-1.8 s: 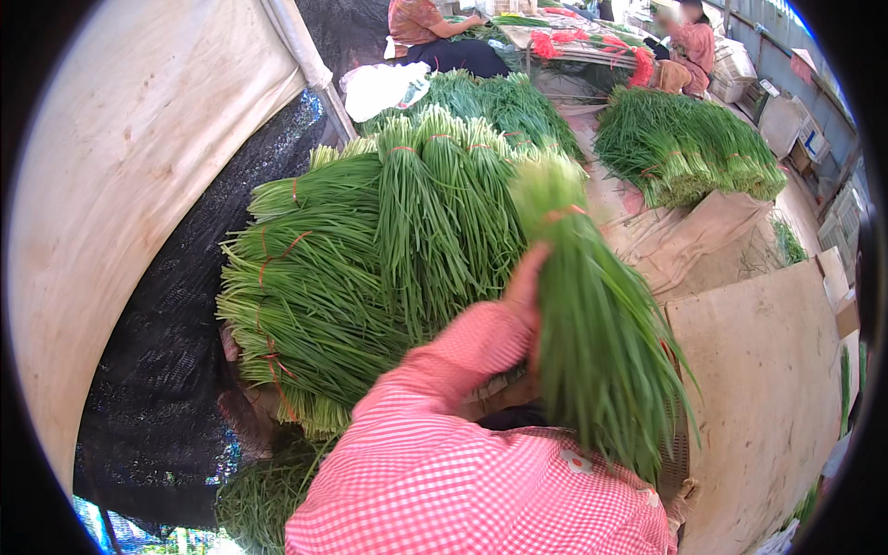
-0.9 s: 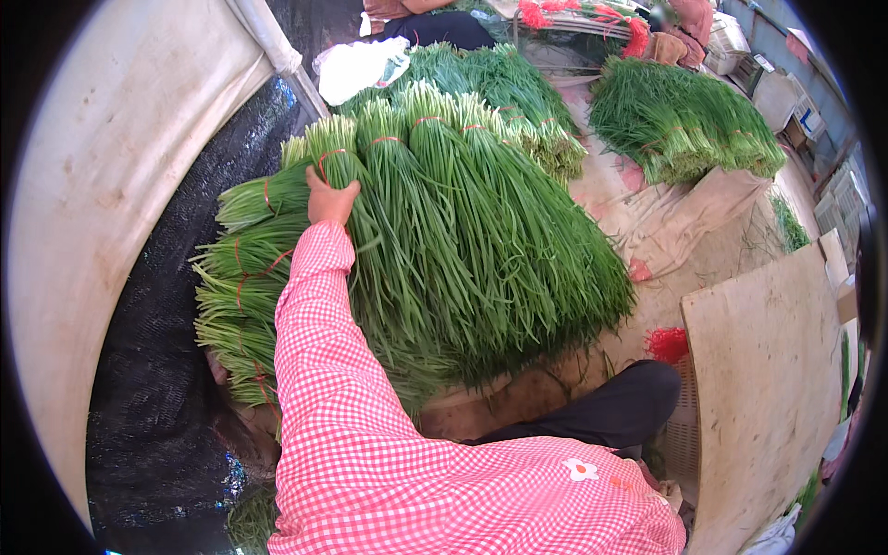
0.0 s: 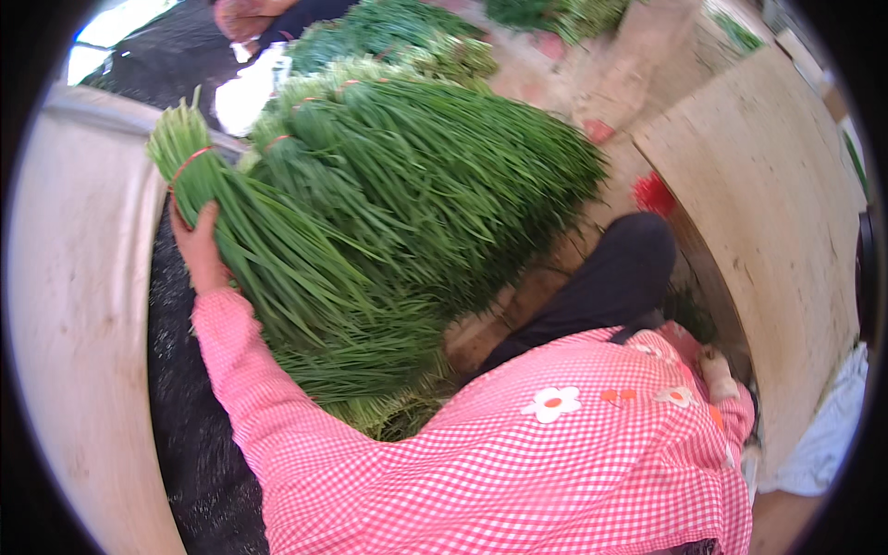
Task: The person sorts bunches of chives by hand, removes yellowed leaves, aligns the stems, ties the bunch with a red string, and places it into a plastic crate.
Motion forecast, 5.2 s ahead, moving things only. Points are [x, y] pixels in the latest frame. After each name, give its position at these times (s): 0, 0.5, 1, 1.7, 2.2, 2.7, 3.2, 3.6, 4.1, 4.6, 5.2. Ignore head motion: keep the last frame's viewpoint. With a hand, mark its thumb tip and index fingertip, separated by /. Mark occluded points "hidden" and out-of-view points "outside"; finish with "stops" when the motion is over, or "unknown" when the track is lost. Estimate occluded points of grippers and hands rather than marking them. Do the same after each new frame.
tied bunch of chives: [253, 239] [314, 236] hidden hidden hidden hidden hidden hidden hidden hidden hidden
red string: hidden hidden hidden [630, 201] [632, 196] [589, 234] [672, 123] [761, 223] stops
left hand: [209, 201]/[179, 190] [271, 189]/[238, 181] [627, 186]/[627, 178] [635, 204]/[634, 207] [627, 197]/[627, 198] [573, 243]/[575, 243] [656, 143]/[659, 147] [745, 232]/[754, 218] [597, 281]/[603, 271] [570, 287]/[576, 276] [604, 258]/[614, 252]
right hand: [699, 351]/[698, 356] [691, 372]/[693, 370] [683, 385]/[684, 386] [676, 387]/[676, 386] [672, 387]/[674, 386] [671, 389]/[671, 386] [669, 387]/[670, 389] [670, 382]/[669, 380] [668, 386]/[665, 382] [654, 401]/[657, 399] [639, 416]/[641, 413]

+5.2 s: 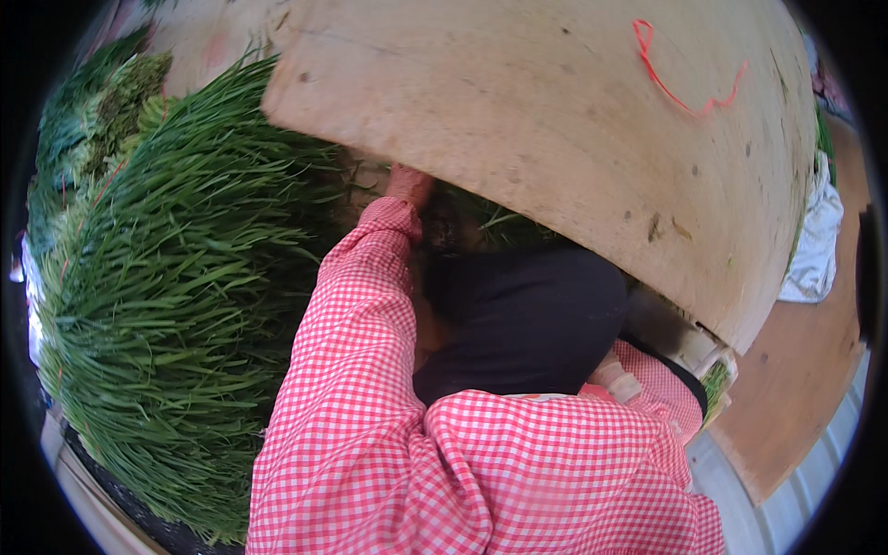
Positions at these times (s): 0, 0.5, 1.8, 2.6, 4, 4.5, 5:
bunch of loose chives: hidden hidden [684, 458] [674, 422] [705, 476] [677, 462] [668, 466]
left hand: [428, 177]/[438, 160] [461, 170]/[474, 153] [602, 231]/[619, 224] [537, 276]/[545, 253] [674, 403]/[688, 394] [687, 387]/[724, 374] [683, 383]/[697, 372]
right hand: [566, 358]/[568, 344] [565, 342]/[559, 328] [651, 398]/[655, 381] [672, 413]/[682, 424] [696, 418]/[739, 415] [674, 407]/[703, 401] [657, 412]/[697, 404]

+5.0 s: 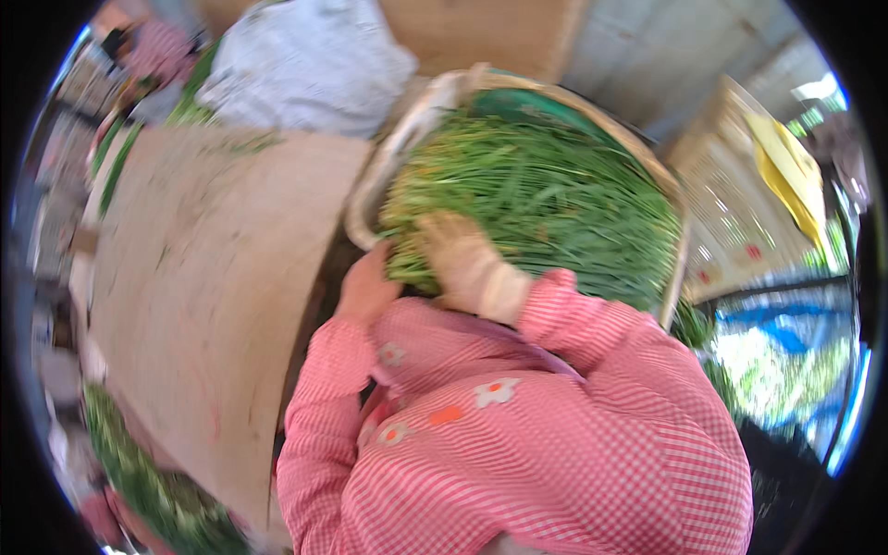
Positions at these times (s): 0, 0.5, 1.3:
right hand: [442, 289]/[415, 233] [431, 272]/[418, 240] [454, 301]/[436, 269]

